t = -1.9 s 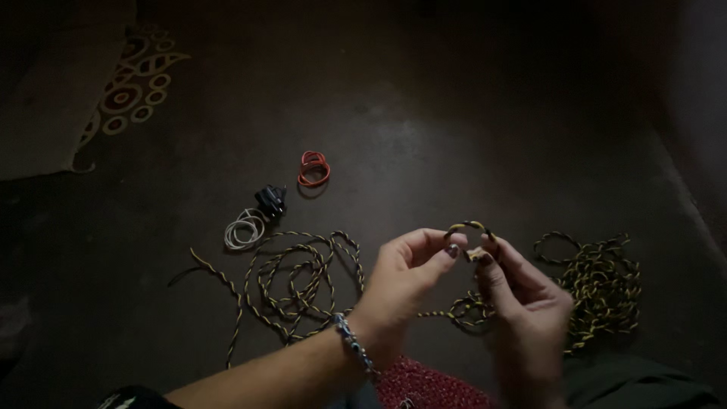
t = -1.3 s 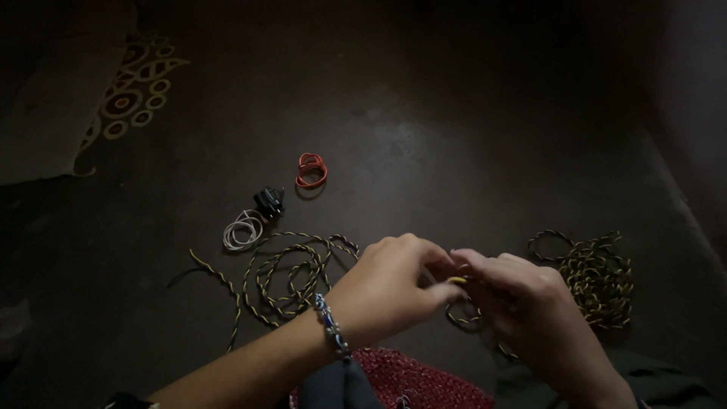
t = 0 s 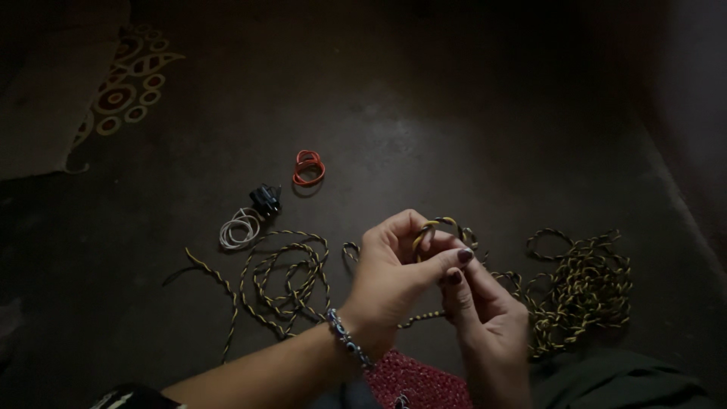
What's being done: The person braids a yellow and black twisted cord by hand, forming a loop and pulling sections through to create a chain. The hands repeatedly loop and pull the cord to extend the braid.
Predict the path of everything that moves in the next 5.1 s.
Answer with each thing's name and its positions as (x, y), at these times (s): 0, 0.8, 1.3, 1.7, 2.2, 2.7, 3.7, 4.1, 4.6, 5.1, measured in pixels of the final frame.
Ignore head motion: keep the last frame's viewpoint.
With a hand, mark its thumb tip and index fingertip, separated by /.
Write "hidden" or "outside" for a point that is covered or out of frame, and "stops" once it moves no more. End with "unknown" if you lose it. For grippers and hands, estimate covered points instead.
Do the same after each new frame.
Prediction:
yellow and black twisted cord: (443, 222) (445, 254) (457, 245) (462, 229) (455, 269) (441, 315) (459, 254) (441, 232) (421, 222) (422, 229)
left hand: (459, 254)/(441, 246) (456, 270)/(454, 259) (439, 251)/(441, 271) (438, 242)/(462, 250) (455, 288)/(470, 302) (460, 276)/(452, 304) (443, 245)/(447, 281) (430, 231)/(431, 254) (412, 217)/(408, 249) (407, 221)/(414, 252)
right hand: (452, 271)/(446, 242) (473, 274)/(457, 244) (494, 267)/(481, 244) (493, 258)/(464, 248) (479, 288)/(453, 261) (456, 314)/(429, 287) (489, 265)/(476, 248) (460, 241)/(439, 220) (441, 219)/(430, 258) (451, 231)/(423, 253)

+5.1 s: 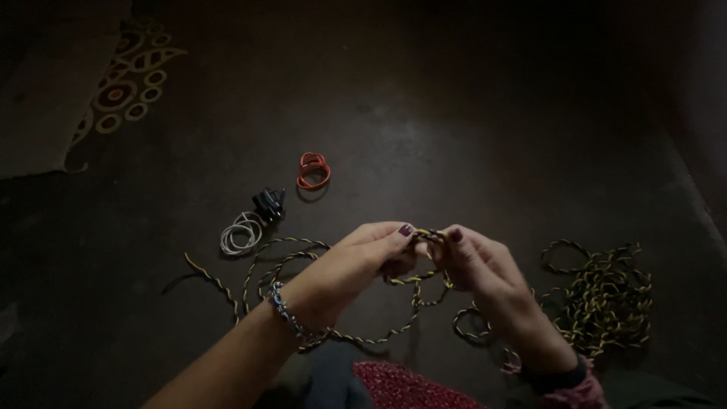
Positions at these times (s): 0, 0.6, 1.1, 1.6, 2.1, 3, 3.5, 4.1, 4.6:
yellow and black twisted cord: (428, 235) (431, 231) (442, 238) (456, 239) (459, 246) (486, 255) (475, 275) (470, 277) (485, 302)
left hand: (414, 228)/(420, 259) (406, 210)/(404, 257) (440, 260)/(430, 296) (435, 231)/(432, 270) (437, 232)/(433, 275) (445, 261)/(455, 285) (444, 264)/(442, 300) (451, 276)/(452, 302) (461, 297)/(471, 307)
right hand: (458, 237)/(429, 260) (461, 249)/(450, 269) (451, 272)/(435, 275) (480, 250)/(450, 277) (480, 262)/(463, 286) (533, 263)/(519, 250) (522, 309)/(510, 293) (485, 327)/(476, 309) (487, 325)/(488, 283)

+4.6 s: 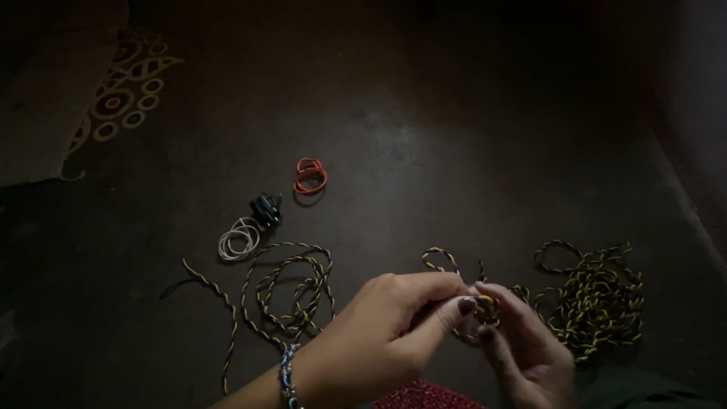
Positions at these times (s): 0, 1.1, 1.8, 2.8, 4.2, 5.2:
yellow and black twisted cord: (485, 307) (487, 287) (476, 269) (460, 252) (387, 224) (408, 241)
left hand: (461, 304)/(471, 313) (466, 291)/(470, 317) (451, 269)/(463, 301) (438, 246)/(453, 239) (365, 218)/(361, 248) (387, 223)/(394, 264)
right hand: (487, 328)/(487, 286) (486, 287)/(482, 274) (514, 280)/(469, 299) (480, 264)/(470, 286) (420, 241)/(405, 266) (425, 258)/(404, 260)

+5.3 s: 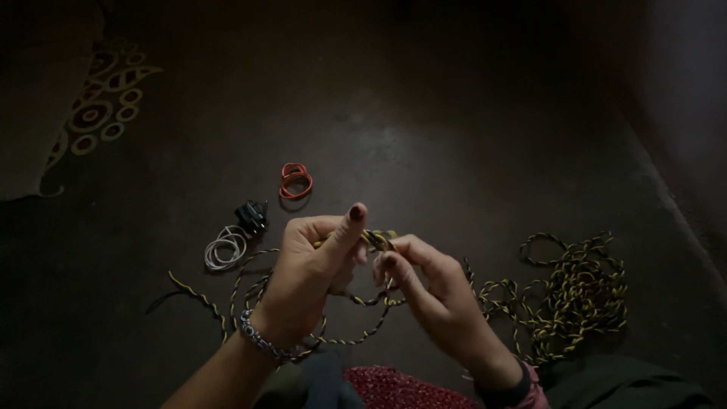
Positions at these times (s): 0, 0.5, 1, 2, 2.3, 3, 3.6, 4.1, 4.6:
yellow and black twisted cord: (376, 240) (382, 252) (356, 228) (323, 218) (329, 222) (327, 232) (326, 247) (361, 246) (373, 249)
left hand: (354, 211)/(359, 260) (374, 220)/(365, 257) (311, 185)/(315, 228) (267, 182)/(255, 210) (274, 183)/(265, 211) (266, 178)/(255, 216) (265, 185)/(254, 212) (332, 209)/(334, 232) (361, 227)/(357, 262)
right hand: (391, 262)/(375, 265) (384, 286)/(376, 251) (435, 299)/(422, 253) (511, 288)/(501, 286) (471, 311)/(470, 294) (431, 302)/(408, 319) (453, 343)/(422, 315) (407, 305)/(409, 248) (404, 275)/(391, 259)

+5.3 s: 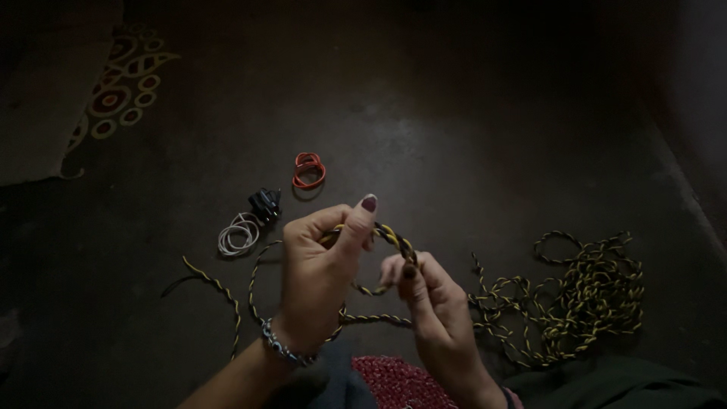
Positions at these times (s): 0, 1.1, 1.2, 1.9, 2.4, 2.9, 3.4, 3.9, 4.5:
yellow and black twisted cord: (395, 239) (404, 242) (411, 248) (422, 247) (404, 237) (407, 229) (419, 266) (426, 329) (422, 284)
left hand: (365, 203)/(371, 247) (353, 198)/(362, 265) (366, 207)/(386, 275) (405, 230)/(399, 268) (374, 209)/(360, 259) (360, 212)/(351, 258) (409, 230)/(409, 293) (443, 272)/(407, 321) (404, 242)/(380, 294)
right hand: (412, 269)/(390, 283) (455, 247)/(439, 278) (452, 247)/(436, 281) (435, 265)/(410, 248) (442, 258)/(402, 283) (461, 242)/(439, 272) (441, 256)/(424, 290) (477, 260)/(436, 284) (484, 262)/(425, 260)

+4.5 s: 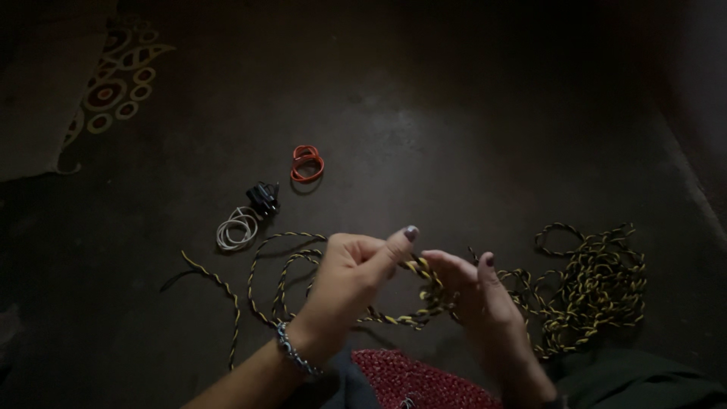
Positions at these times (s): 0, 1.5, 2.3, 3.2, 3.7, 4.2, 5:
yellow and black twisted cord: (425, 276) (428, 262) (426, 266) (411, 340) (438, 309) (449, 303) (443, 282)
left hand: (406, 234)/(382, 286) (396, 221)/(362, 270) (391, 222)/(382, 270) (440, 318)/(423, 357) (432, 308)/(433, 333) (425, 290)/(435, 322) (428, 279)/(440, 305)
right hand: (488, 254)/(428, 252) (459, 303)/(428, 306) (455, 275)/(437, 295) (428, 340)/(429, 310) (454, 304)/(445, 309) (483, 300)/(456, 311) (500, 269)/(480, 264)

